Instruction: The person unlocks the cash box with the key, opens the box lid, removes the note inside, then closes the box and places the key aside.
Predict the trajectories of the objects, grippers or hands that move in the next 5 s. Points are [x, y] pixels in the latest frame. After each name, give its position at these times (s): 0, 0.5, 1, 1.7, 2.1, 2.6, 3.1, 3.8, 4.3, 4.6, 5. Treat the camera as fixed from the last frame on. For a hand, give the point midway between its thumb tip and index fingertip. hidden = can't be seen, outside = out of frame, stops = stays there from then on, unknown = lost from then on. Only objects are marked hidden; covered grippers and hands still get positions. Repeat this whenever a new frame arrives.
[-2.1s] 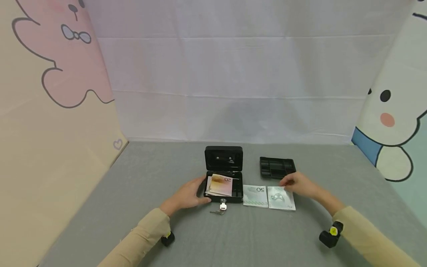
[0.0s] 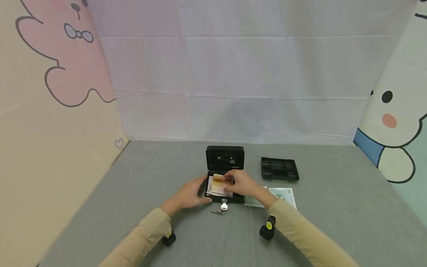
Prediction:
folded orange-pink 20 banknote: [222, 184] [222, 184] [222, 185] [223, 187] [225, 186] [227, 182] [237, 176] [276, 180] [309, 190] [314, 196] [312, 200]
right hand: [222, 184] [221, 185] [222, 187] [225, 182] [228, 180] [231, 173] [242, 167] [281, 172] [314, 180] [317, 185] [311, 189]

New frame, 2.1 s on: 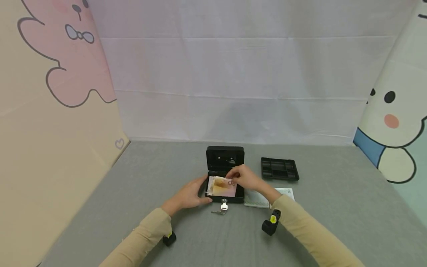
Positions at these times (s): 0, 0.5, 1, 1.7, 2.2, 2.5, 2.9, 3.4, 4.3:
folded orange-pink 20 banknote: [225, 186] [227, 182] [237, 176] [276, 180] [309, 190] [314, 196] [312, 200] [308, 201] [308, 202]
right hand: [228, 180] [231, 173] [242, 167] [281, 172] [314, 180] [317, 186] [312, 190] [308, 191] [293, 180]

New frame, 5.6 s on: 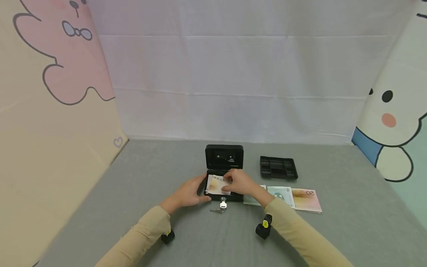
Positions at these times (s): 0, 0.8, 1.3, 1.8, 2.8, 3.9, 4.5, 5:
folded cream-orange banknote: [220, 185] [220, 184] [222, 184] [223, 181] [256, 189] [260, 219] [256, 219] [254, 218]
right hand: [221, 185] [225, 180] [227, 178] [230, 174] [264, 180] [264, 207] [258, 207] [257, 201]

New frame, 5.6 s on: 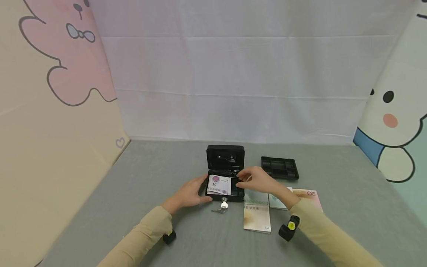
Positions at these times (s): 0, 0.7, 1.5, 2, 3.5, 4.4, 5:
folded purple 5 banknote: [219, 185] [219, 185] [219, 185] [220, 186] [246, 180] [291, 215] [285, 223]
right hand: [236, 182] [223, 185] [223, 186] [225, 182] [256, 175] [299, 206] [290, 212]

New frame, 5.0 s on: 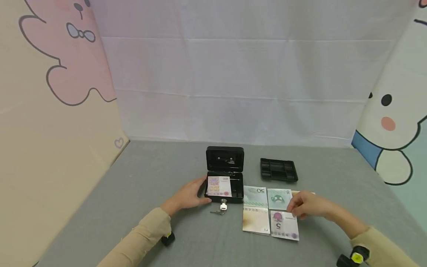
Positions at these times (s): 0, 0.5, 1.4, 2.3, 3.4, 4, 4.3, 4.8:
right hand: [289, 214] [285, 214] [276, 201] [225, 183] [226, 183] [230, 185] [229, 185] [227, 182]

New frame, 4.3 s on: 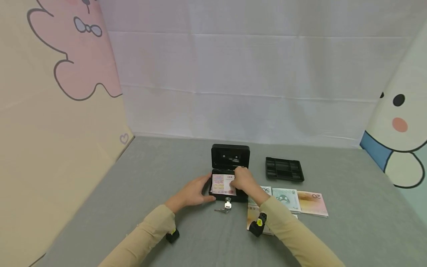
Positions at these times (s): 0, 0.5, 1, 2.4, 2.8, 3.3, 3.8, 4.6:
folded pink 100 banknote: [223, 185] [223, 183] [223, 183] [260, 170] [281, 180] [307, 197] [320, 216] [318, 230]
right hand: [234, 184] [232, 181] [231, 178] [273, 166] [294, 177] [320, 193] [333, 211] [327, 226]

